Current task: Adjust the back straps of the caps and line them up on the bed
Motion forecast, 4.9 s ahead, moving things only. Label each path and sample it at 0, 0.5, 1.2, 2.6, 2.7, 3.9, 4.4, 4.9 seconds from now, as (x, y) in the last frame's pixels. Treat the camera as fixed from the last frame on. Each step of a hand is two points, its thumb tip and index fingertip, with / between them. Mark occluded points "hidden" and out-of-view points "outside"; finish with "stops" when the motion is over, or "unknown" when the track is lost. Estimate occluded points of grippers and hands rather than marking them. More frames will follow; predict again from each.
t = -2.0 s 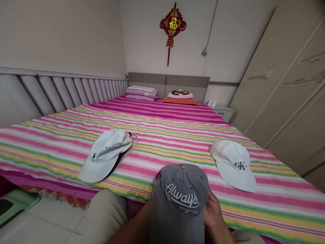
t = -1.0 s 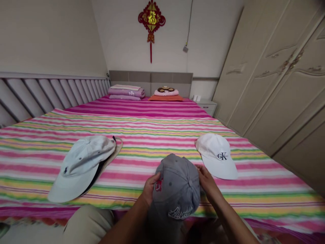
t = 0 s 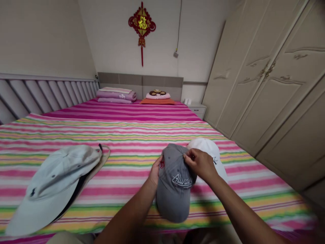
gray Always cap: (175, 180) (182, 168) (182, 162) (179, 163) stops
white Polo cap: (55, 184) (55, 184) (55, 184) (55, 184) (55, 184) (55, 184) (57, 182) (79, 168)
left hand: (164, 155)/(174, 156) (165, 148)/(171, 149) (167, 148)/(172, 151) (167, 181)/(166, 171) (158, 196)/(159, 185) (37, 237)/(35, 235) (20, 231)/(15, 231) (59, 214)/(56, 198)
right hand: (185, 155)/(188, 159) (183, 143)/(185, 144) (183, 141)/(185, 143) (187, 191)/(188, 196) (179, 197)/(177, 198) unknown

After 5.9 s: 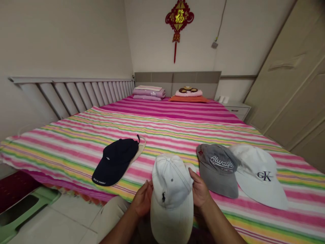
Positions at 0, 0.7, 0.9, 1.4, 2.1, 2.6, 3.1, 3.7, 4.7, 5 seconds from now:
white Polo cap: (172, 195) (179, 197) (177, 204) (185, 202) (183, 218) (187, 222) (188, 226) (190, 225) (186, 221) (188, 221)
left hand: (151, 181)/(158, 180) (149, 171)/(156, 173) (152, 173)/(157, 171) (165, 167)/(169, 161) (176, 173)/(181, 165) (183, 185)/(181, 171) (182, 180)/(188, 172) (194, 200)/(194, 174) (194, 178)/(200, 165) (195, 180)/(204, 165)

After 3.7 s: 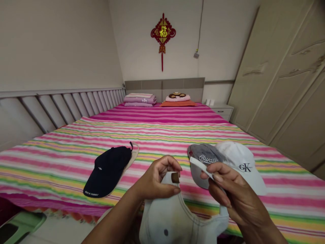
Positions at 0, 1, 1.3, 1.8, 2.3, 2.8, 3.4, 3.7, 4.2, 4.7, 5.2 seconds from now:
white Polo cap: (178, 217) (174, 213) (175, 214) (181, 220) (183, 222) (181, 224) (176, 224) (175, 225) (175, 227) (173, 225) (172, 227)
left hand: (179, 192)/(179, 170) (176, 173)/(181, 161) (177, 175)/(183, 161) (185, 184)/(191, 164) (189, 188)/(195, 169) (189, 188)/(190, 169) (186, 192)/(187, 170) (184, 193)/(188, 174) (187, 196)/(188, 172) (186, 195)/(183, 161) (180, 198)/(180, 163)
right hand: (213, 174)/(209, 169) (200, 174)/(193, 172) (198, 173)/(192, 171) (194, 174)/(202, 186) (196, 178)/(202, 188) (193, 178)/(197, 189) (190, 182)/(194, 191) (191, 180)/(194, 192) (190, 184)/(192, 196) (191, 185)/(191, 194) (186, 193)/(190, 204)

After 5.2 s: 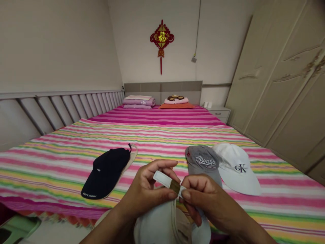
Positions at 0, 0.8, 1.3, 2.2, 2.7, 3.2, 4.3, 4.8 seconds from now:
white Polo cap: (168, 222) (164, 233) (161, 231) (168, 210) (167, 205) (169, 202) (168, 190) (165, 187)
left hand: (175, 195)/(175, 163) (163, 200)/(165, 202) (160, 190)/(161, 200) (144, 168)/(154, 171) unknown
right hand: (181, 190)/(185, 201) (171, 196)/(179, 205) (168, 191)/(174, 199) (189, 159)/(189, 167) (204, 180)/(176, 189) (192, 172)/(172, 172) (190, 169)/(181, 169) (189, 162)/(179, 162)

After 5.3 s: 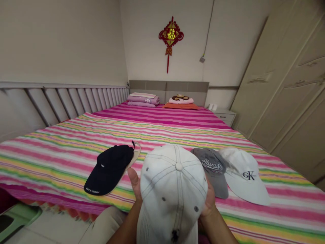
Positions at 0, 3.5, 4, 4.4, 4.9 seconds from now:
white Polo cap: (172, 193) (175, 200) (170, 202) (177, 201) (176, 198)
right hand: (195, 169)/(187, 167) (194, 191)/(178, 190) (196, 191)/(180, 189) (201, 181)/(180, 177) (198, 179)/(182, 172)

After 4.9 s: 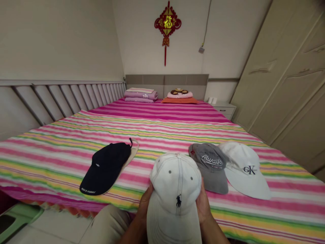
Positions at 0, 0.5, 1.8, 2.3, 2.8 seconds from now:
white Polo cap: (175, 197) (175, 196) (172, 167) (176, 162) (176, 156)
left hand: (155, 183)/(171, 183) (157, 181)/(172, 182) (160, 174)/(162, 163) (167, 169)/(163, 160) (166, 162)/(163, 154)
right hand: (197, 176)/(181, 170) (199, 174)/(180, 170) (197, 190)/(189, 196) (188, 181)/(191, 178) (187, 173)/(190, 171)

